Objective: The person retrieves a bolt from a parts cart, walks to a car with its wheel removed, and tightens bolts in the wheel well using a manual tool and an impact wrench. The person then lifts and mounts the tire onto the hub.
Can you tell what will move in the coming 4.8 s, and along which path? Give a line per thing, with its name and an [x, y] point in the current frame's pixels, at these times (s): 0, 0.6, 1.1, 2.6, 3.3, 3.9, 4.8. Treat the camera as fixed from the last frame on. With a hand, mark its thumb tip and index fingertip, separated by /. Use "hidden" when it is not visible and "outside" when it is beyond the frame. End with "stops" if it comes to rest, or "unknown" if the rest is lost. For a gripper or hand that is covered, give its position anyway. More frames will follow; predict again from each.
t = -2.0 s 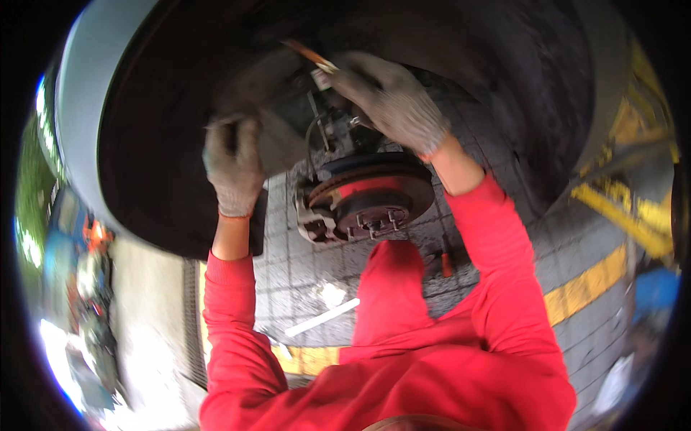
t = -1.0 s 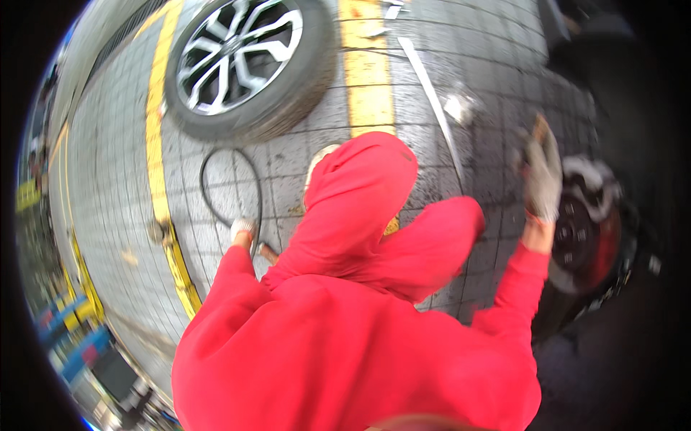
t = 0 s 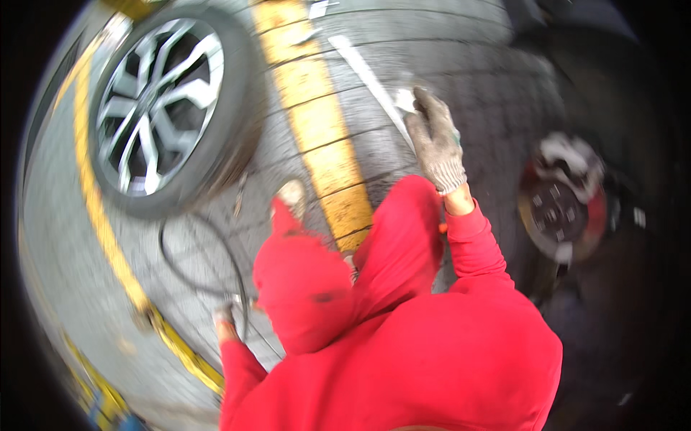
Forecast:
black air hose: [173, 259] hidden hidden hidden hidden [225, 256] [211, 255]
long chrome socket: [307, 37] [307, 37] [307, 37] [459, 59] [522, 277] [457, 297] hidden
left hand: [227, 303]/[227, 306] [239, 103]/[236, 95] [231, 140]/[227, 134] [440, 47]/[444, 61] [503, 254]/[523, 258] [469, 304]/[461, 306] [342, 328]/[337, 325]
right hand: [413, 120]/[418, 96] [604, 223]/[609, 215] [609, 215]/[610, 211] [608, 231]/[614, 226] [319, 336]/[318, 337] [233, 283]/[228, 296] [212, 305]/[211, 320]

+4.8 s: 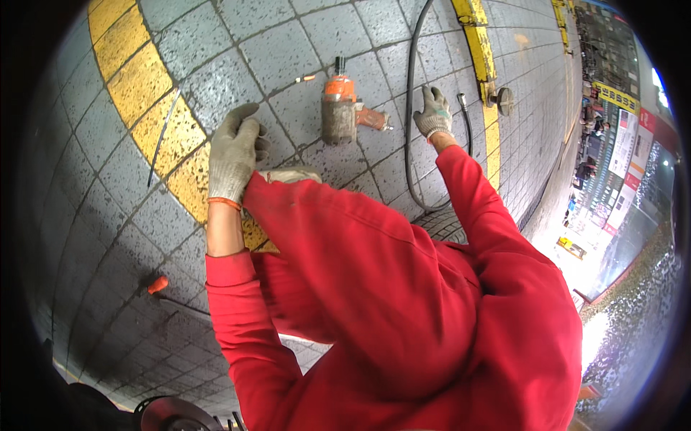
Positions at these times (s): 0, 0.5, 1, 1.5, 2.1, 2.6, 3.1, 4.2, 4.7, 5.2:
orange and grey pneumatic impact wrench: [342, 112] [343, 118] [351, 115] [280, 105] [183, 258] [181, 275] [189, 266] [192, 280] [170, 296] [164, 303]
black air hose: [411, 181] [411, 181] [411, 181] [426, 84] [209, 0] [310, 79] [302, 120] [286, 144] [216, 122] [69, 59]
short dark socket: [340, 65] [339, 66] [284, 66] [225, 74] [133, 274] [131, 286] hidden hidden [138, 276] [177, 308]
left hand: [252, 119]/[256, 110] [348, 81]/[318, 49] [355, 92]/[338, 60] [261, 83]/[221, 75] [140, 278]/[139, 254] [140, 294]/[139, 273] [142, 283]/[142, 258] [148, 287]/[145, 262] [141, 273]/[141, 253] [137, 274]/[137, 256]
right hand: [422, 109]/[431, 87] [434, 145]/[438, 146] [430, 195]/[427, 193] [520, 75]/[517, 71] [266, 89]/[253, 74] [386, 126]/[383, 112] [320, 42]/[322, 33] [188, 130]/[186, 113] unknown

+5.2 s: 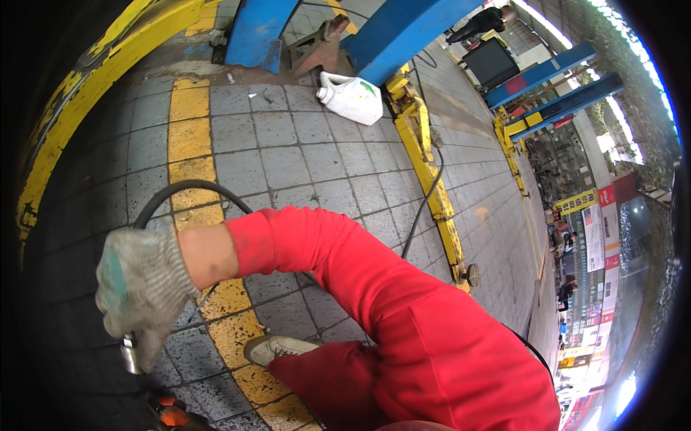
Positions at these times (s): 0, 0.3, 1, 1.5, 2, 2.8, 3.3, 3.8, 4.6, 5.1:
orange and grey pneumatic impact wrench: [176, 416] outside outside outside outside outside hidden hidden hidden hidden
black air hose: [194, 184] [150, 239] [212, 404] outside outside [148, 376] hidden hidden hidden hidden
short dark socket: [190, 423] outside outside outside outside hidden hidden hidden hidden hidden
left hand: [157, 380]/[158, 367] outside outside outside outside unknown
right hand: [160, 372]/[137, 321] [149, 386]/[133, 373] outside outside outside unknown

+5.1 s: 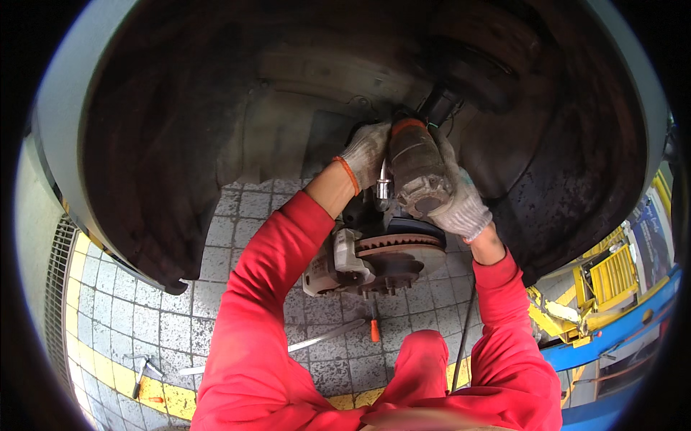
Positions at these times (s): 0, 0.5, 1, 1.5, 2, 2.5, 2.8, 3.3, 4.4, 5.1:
orange and grey pneumatic impact wrench: [418, 167] [426, 197] [487, 269] [475, 253] [470, 218] [458, 200] [458, 199] [456, 208] [441, 217] [449, 234]
black air hose: [464, 334] [477, 334] [469, 325] [468, 319] [454, 307] [454, 302] [451, 299] [444, 303] [438, 303] [430, 326]
long chrome socket: [383, 181] [378, 198] [409, 202] [439, 220] [429, 188] [410, 181] [410, 180] [418, 188] [394, 204] [423, 213]
short dark socket: hidden [404, 118] [403, 136] [385, 163] [369, 185] [379, 188] [378, 187] [376, 187] [382, 187] [372, 183]
left hand: [395, 122]/[407, 130] [398, 122]/[405, 127] [390, 118]/[410, 144] [429, 180]/[426, 187] [380, 198]/[364, 184] [390, 202]/[374, 186] [388, 201]/[375, 186] [389, 201]/[374, 185] [391, 202]/[380, 187] [383, 198]/[369, 178]
right hand: [417, 186]/[437, 132] [417, 234]/[453, 150] [458, 291]/[484, 235] [457, 269]/[475, 242] [464, 236]/[448, 221] [460, 211]/[445, 204] [463, 213]/[447, 200] [460, 222]/[442, 207] [444, 217]/[428, 205] [454, 246]/[438, 236]

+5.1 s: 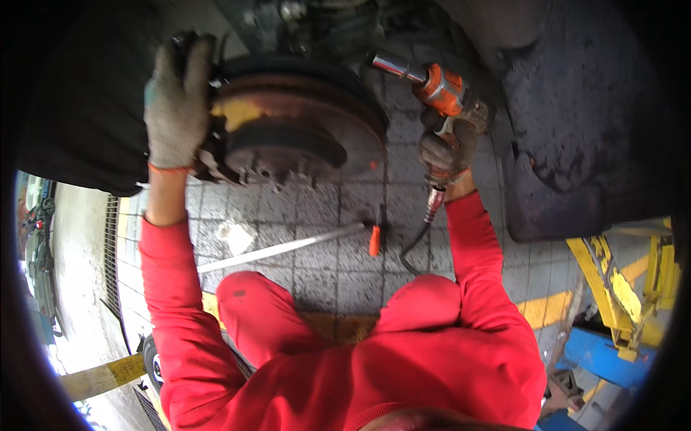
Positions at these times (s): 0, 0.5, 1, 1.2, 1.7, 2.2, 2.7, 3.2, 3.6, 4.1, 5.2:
orange and grey pneumatic impact wrench: [451, 102] [452, 179] [332, 255] [309, 261] [452, 276] hidden hidden hidden hidden hidden hidden
black air hose: [408, 250] [430, 293] [444, 300] [423, 288] [525, 325] hidden hidden hidden hidden hidden hidden
car wheel with tire: [155, 361] [155, 361] [155, 361] [155, 361] [155, 361] [155, 361] [155, 361] [155, 361] [155, 361] [155, 361] [200, 394]
orange-handled screwdriver: [375, 238] [375, 238] [375, 238] [375, 238] [375, 238] [375, 232] [257, 318] [209, 304] [200, 310] [190, 318] [190, 318]
long steel pry bar: [275, 250] [275, 250] [275, 250] [275, 250] [275, 250] [275, 250] [275, 250] [275, 250] [261, 253] [230, 268] [185, 273]
long chrome socket: [396, 68] [409, 153] [309, 279] [262, 316] hidden hidden hidden hidden hidden hidden hidden
short dark socket: [184, 43] [242, 186] [288, 262] [241, 305] [271, 335] [263, 330] [226, 320] [194, 310] [186, 311] [175, 313] hidden
small steel spanner: hidden hidden hidden hidden [276, 389] [276, 389] [276, 389] [276, 389] [276, 389] [276, 389] [282, 350]
left hand: [203, 51]/[196, 37] [289, 215]/[280, 160] [298, 268]/[288, 265] [253, 310]/[248, 309] [275, 338]/[266, 336] [270, 331]/[266, 331] [247, 317]/[257, 309] [194, 299]/[198, 303] [184, 307]/[181, 309] [177, 312]/[168, 310] [182, 419]/[180, 417]
right hand: [463, 125]/[430, 104] [470, 189]/[439, 180] [357, 257]/[340, 266] [331, 270]/[326, 275] [461, 284]/[458, 250] [371, 239]/[386, 216] [271, 326]/[256, 307] [255, 272]/[244, 260] [348, 237]/[337, 222] [288, 286]/[289, 276] [277, 352]/[277, 349]

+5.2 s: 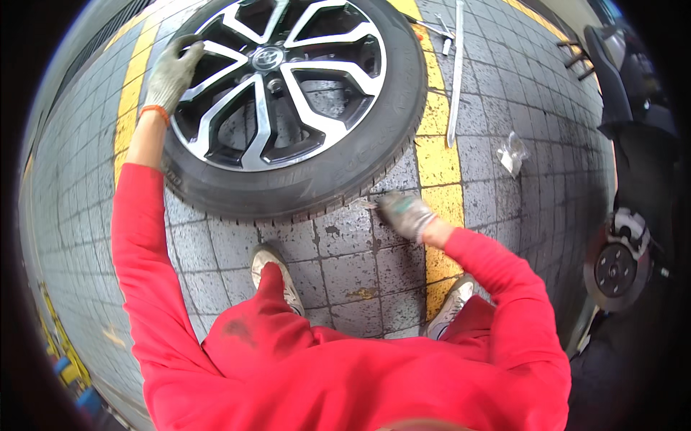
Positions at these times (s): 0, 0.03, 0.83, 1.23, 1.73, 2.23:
car wheel with tire: [275, 81] [276, 81] [279, 93] [268, 79] [374, 114] [557, 275]
small steel spanner: [370, 204] [384, 198] [435, 60] [435, 60] hidden hidden
left hand: [200, 43]/[195, 38] [200, 41]/[196, 38] outside outside unknown
right hand: [395, 210]/[395, 207] [403, 204]/[405, 201] [326, 181]/[337, 145] [333, 193]/[345, 165] [375, 243]/[396, 227] [589, 269]/[593, 255]

